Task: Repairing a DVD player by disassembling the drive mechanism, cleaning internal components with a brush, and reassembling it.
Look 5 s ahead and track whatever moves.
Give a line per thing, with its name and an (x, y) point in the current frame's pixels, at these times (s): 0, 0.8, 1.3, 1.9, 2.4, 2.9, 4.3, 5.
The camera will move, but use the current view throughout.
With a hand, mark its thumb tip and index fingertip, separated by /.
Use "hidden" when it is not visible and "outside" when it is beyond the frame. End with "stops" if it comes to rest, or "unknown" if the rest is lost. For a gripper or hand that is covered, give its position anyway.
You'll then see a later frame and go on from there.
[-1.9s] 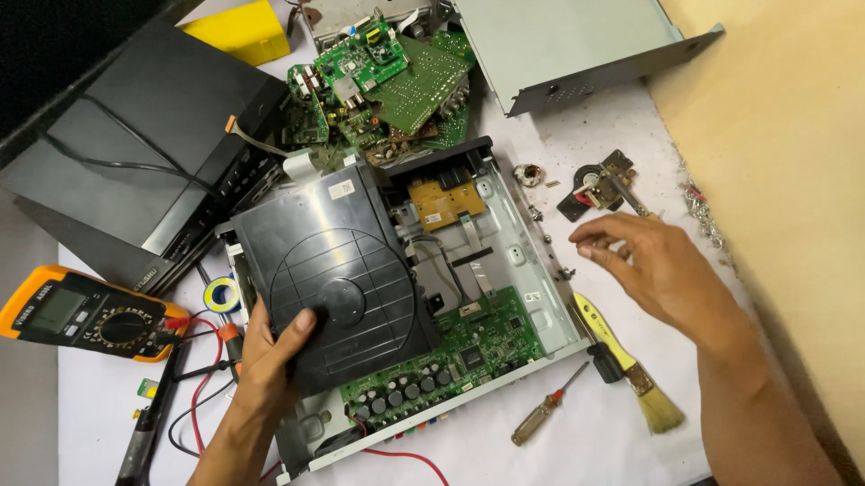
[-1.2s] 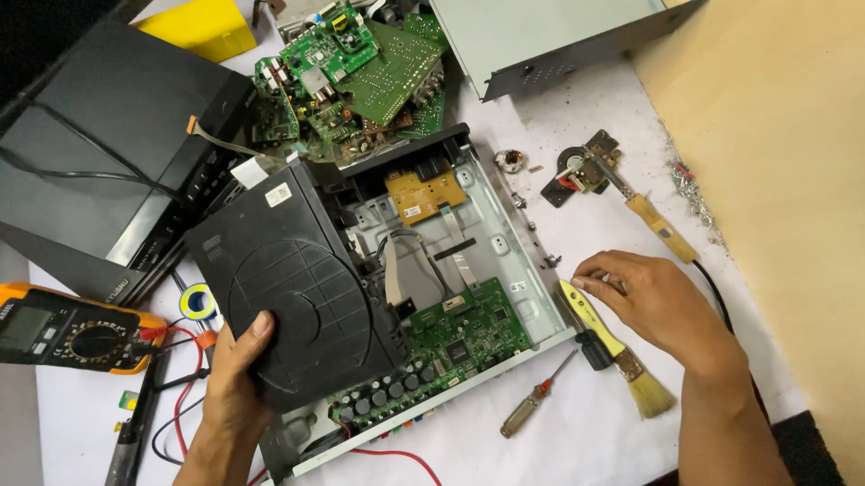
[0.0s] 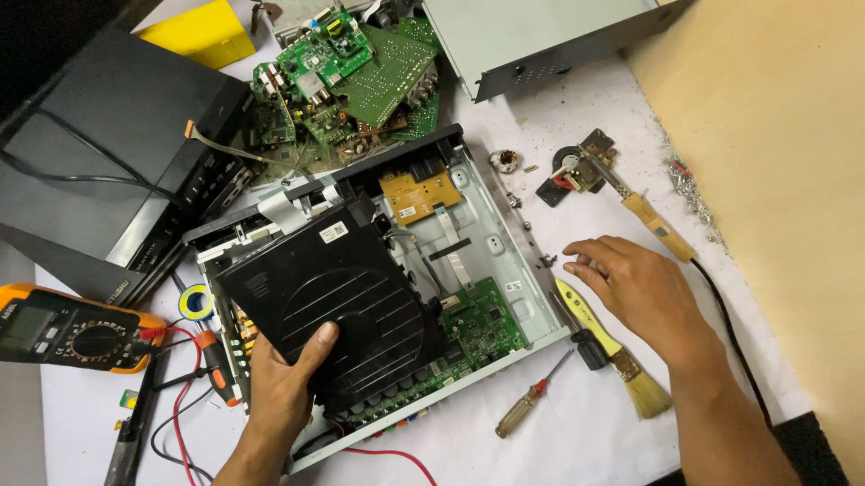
small metal screw: hidden hidden (543, 260) (521, 276) (495, 294) (425, 297) (411, 295) (416, 296)
right hand: (570, 270)/(570, 255) (543, 272)/(538, 263) (555, 265)/(553, 253) (544, 276)/(536, 266) (503, 302)/(500, 289) (436, 295)/(430, 292) (418, 284)/(410, 285) (425, 290)/(417, 288)

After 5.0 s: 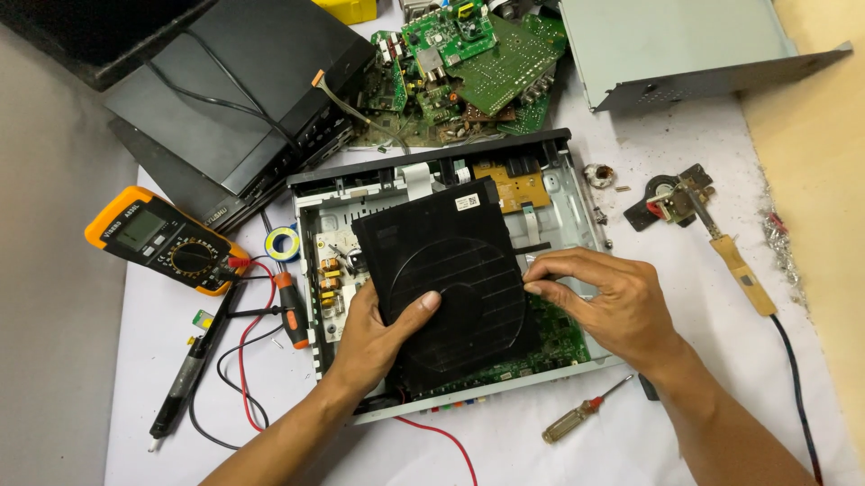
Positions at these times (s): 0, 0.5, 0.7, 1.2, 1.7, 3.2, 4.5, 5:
black DVD drive mechanism: (446, 283) (439, 278) stops
clear-handled screwdriver with red collar: (585, 409) (585, 409) (585, 409) (610, 395) (693, 294) (560, 270) stops
left hand: (435, 296)/(431, 265) (427, 291)/(425, 262) (424, 286)/(424, 262) (421, 285)/(422, 262) (420, 286)/(420, 262) (425, 289)/(422, 257) (426, 292)/(415, 262) (433, 297)/(419, 269)
right hand: (533, 280)/(527, 276) (576, 299)/(573, 276) (581, 417)/(574, 388) (618, 410)/(604, 380) (713, 294)/(703, 265) (562, 285)/(585, 259) (551, 270)/(604, 269) (555, 286)/(576, 261)

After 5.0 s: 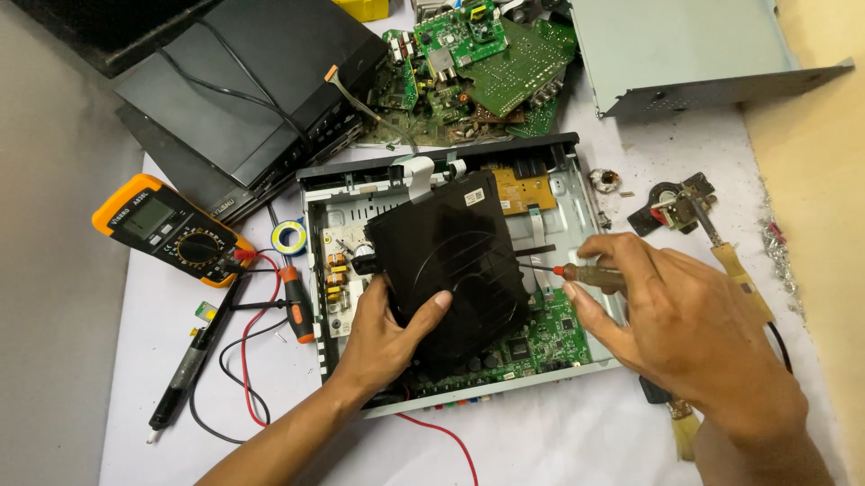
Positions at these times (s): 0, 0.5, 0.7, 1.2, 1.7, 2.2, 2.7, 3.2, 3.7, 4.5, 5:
black DVD drive mechanism: (449, 271) (446, 269) (446, 270) (446, 270) (444, 267) (443, 268) (446, 269) (444, 268) (447, 270) (411, 215) (447, 201)
clear-handled screwdriver with red collar: (574, 273) (577, 278) (576, 278) (577, 274) (575, 275) (573, 280) (576, 280) (576, 278) (575, 284) (592, 210) (566, 237)
left hand: (443, 295)/(427, 267) (441, 293)/(426, 267) (440, 292)/(427, 259) (441, 293)/(430, 263) (442, 293)/(426, 267) (442, 293)/(430, 267) (443, 296)/(429, 271) (442, 293)/(429, 267) (445, 298)/(433, 269) (368, 260)/(374, 299) (423, 320)/(422, 241)
right hand: (566, 286)/(588, 263) (574, 296)/(600, 281) (565, 287)/(617, 286) (576, 298)/(595, 258) (570, 289)/(607, 287) (562, 286)/(625, 310) (564, 288)/(605, 282) (566, 287)/(615, 285) (563, 291)/(612, 293) (574, 232)/(563, 218) (540, 256)/(519, 237)

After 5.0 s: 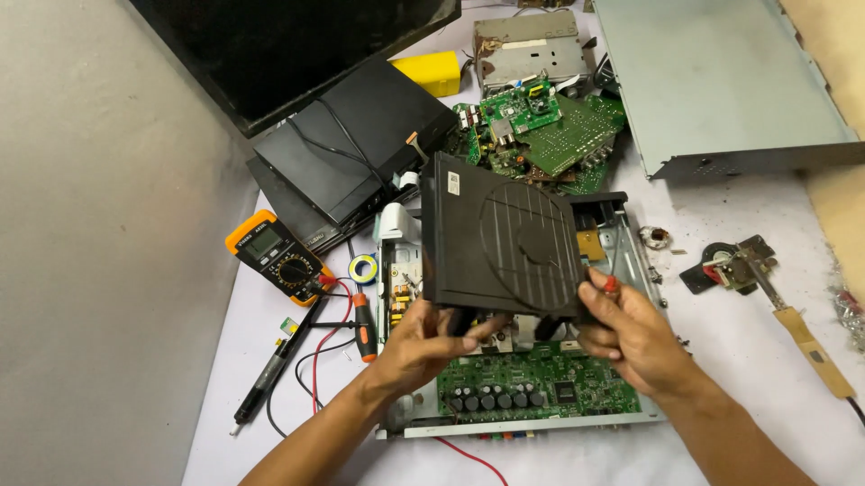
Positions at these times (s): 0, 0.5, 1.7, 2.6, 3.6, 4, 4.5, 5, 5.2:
black DVD drive mechanism: (503, 243) (507, 335) (512, 266) (512, 276) (518, 282) (518, 290) stops
clear-handled screwdriver with red collar: (612, 283) (621, 284) (681, 317) (653, 281) (640, 273) (640, 267) (639, 268) (672, 258) (656, 275)
left hand: (476, 341)/(479, 274) (411, 262)/(473, 279) (495, 291)/(484, 257) (495, 311)/(489, 266) (497, 320)/(489, 270) (499, 323)/(490, 277) (499, 309)/(495, 270) (497, 303)/(473, 259) (493, 301)/(459, 258)
right hand: (587, 299)/(567, 281) (590, 282)/(564, 271) (672, 328)/(671, 320) (601, 277)/(603, 269) (589, 264)/(595, 257) (594, 275)/(598, 267) (594, 267)/(593, 263) (687, 264)/(690, 244) (666, 286)/(679, 265)

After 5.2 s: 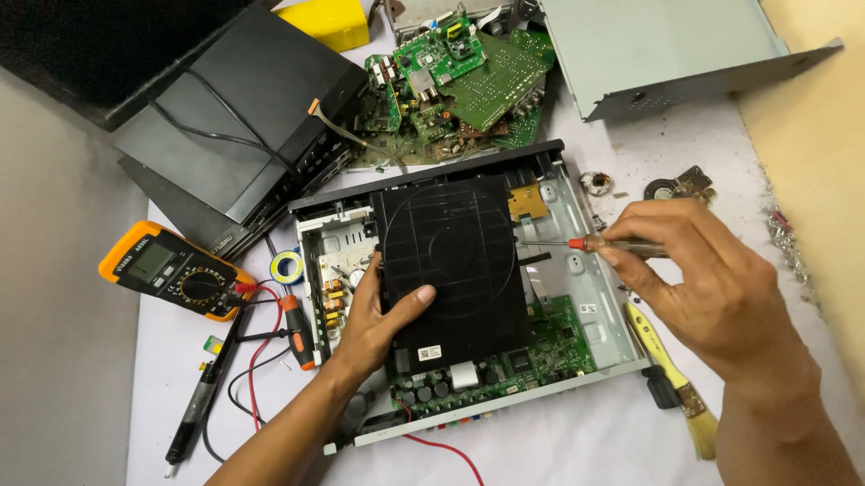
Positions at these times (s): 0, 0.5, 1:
left hand: (428, 292)/(391, 243) (431, 295)/(385, 249) (436, 294)/(417, 247)
right hand: (606, 256)/(619, 230) (591, 252)/(605, 233) (586, 248)/(601, 232)

